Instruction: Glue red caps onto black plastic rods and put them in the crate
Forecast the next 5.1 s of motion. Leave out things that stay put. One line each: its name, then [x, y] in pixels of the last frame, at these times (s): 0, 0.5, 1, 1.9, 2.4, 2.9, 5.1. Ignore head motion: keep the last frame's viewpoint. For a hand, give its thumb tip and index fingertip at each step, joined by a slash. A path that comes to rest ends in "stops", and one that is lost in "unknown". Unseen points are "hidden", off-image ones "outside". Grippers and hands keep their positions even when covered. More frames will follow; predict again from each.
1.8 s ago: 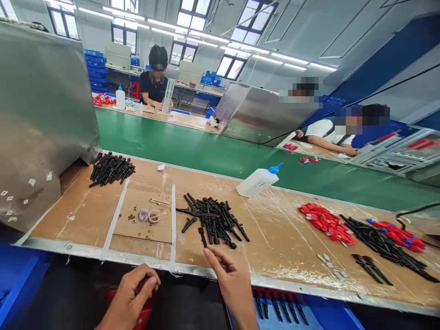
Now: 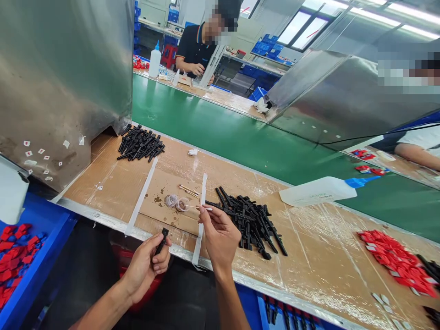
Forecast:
cotton swab: [197, 207] [186, 236] [180, 237] [178, 242] [178, 242] [181, 240] hidden
left hand: [163, 234]/[171, 244] [163, 234]/[170, 243] [163, 234]/[169, 245] [165, 233]/[169, 246] [164, 234]/[169, 246] [164, 234]/[169, 245] outside
right hand: [201, 209]/[201, 207] [190, 241]/[191, 235] [182, 243]/[182, 236] [181, 246]/[179, 242] [181, 246]/[179, 242] [184, 245]/[184, 239] unknown

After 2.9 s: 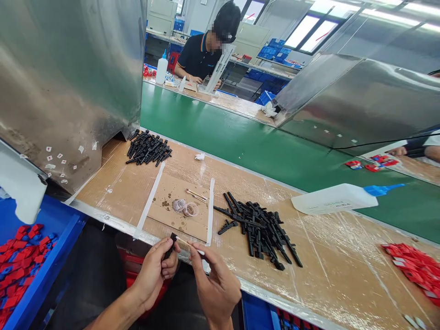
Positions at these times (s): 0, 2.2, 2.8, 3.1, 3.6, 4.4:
black plastic rod: [170, 246] hidden [165, 281] [179, 274] [174, 275] [166, 304]
cotton swab: [190, 246] hidden [199, 212] stops
red cap with blue part: hidden [9, 245] [122, 258] [160, 254] [171, 255] [183, 285]
left hand: [172, 239]/[178, 250] [9, 245]/[14, 239] [122, 261]/[123, 246] [161, 256]/[157, 255] [171, 257]/[167, 253] [183, 288]/[177, 272]

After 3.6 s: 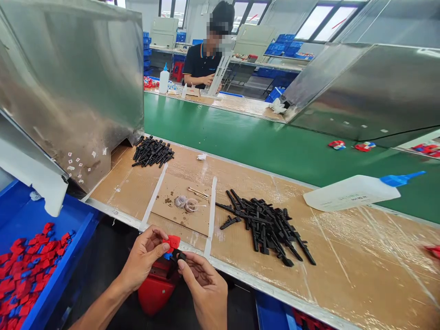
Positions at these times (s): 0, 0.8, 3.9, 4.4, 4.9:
black plastic rod: [175, 262] [166, 283] outside outside hidden
red cap with blue part: [171, 244] [182, 268] outside outside hidden
left hand: [170, 243]/[167, 240] [178, 266]/[175, 255] unknown
right hand: [179, 261]/[182, 255] [176, 291]/[180, 253] outside [387, 322]/[376, 311] [333, 273]/[309, 265]

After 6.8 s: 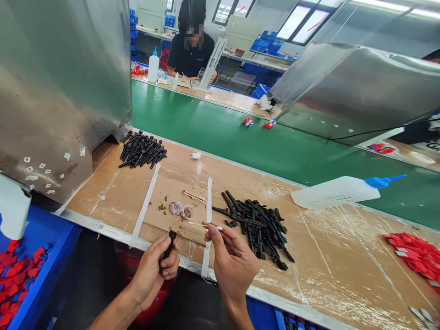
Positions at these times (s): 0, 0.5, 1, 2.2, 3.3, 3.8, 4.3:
cotton swab: [204, 225] [189, 239] [188, 240] [200, 214] [195, 216] stops
black plastic rod: [168, 246] [169, 244] [169, 245] [168, 245] hidden hidden [169, 294]
red cap with blue part: hidden hidden hidden hidden hidden outside [89, 284]
left hand: [170, 237]/[177, 248] [171, 237]/[177, 249] [172, 238]/[176, 250] [170, 238]/[176, 249] [55, 242]/[61, 255] [7, 243]/[6, 245] [87, 267]/[105, 259]
right hand: [211, 228]/[211, 225] [195, 245]/[192, 239] [193, 246]/[192, 239] [207, 216]/[206, 212] unknown

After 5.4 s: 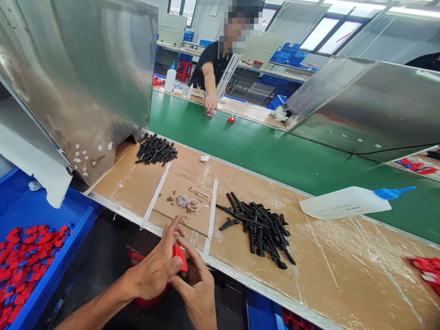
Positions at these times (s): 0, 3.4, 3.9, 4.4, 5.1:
cotton swab: [201, 206] [201, 206] [201, 206] [205, 206] [209, 210]
black plastic rod: hidden hidden [199, 253] [177, 223] [178, 224]
right hand: [166, 272]/[180, 243] [311, 254]/[302, 246] [202, 264]/[188, 267] [206, 202]/[203, 200] [213, 209]/[212, 207]

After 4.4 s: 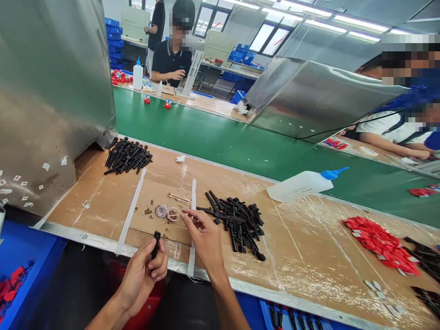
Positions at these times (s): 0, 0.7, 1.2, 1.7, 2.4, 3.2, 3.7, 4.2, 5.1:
cotton swab: [184, 215] [188, 220] [174, 237] [177, 236] [183, 214] [177, 214] [177, 214] [177, 214] [182, 216]
black plastic rod: [155, 246] [156, 245] [155, 245] [156, 245] [124, 212] hidden hidden hidden hidden
black plastic rod: hidden hidden hidden hidden hidden hidden hidden [218, 235] [150, 252]
left hand: [156, 238]/[165, 250] [156, 240]/[164, 251] [156, 239]/[164, 250] [156, 241]/[164, 252] [135, 212]/[134, 215] [140, 150]/[137, 150] [146, 163]/[141, 163] [138, 256]/[147, 261] [150, 243]/[156, 255]
right hand: [184, 214]/[181, 210] [192, 221]/[191, 218] [178, 240]/[177, 234] [181, 237]/[179, 233] [185, 215]/[184, 212] [219, 244]/[218, 238] [230, 233]/[226, 235] [209, 244]/[211, 246] [187, 220]/[188, 213]

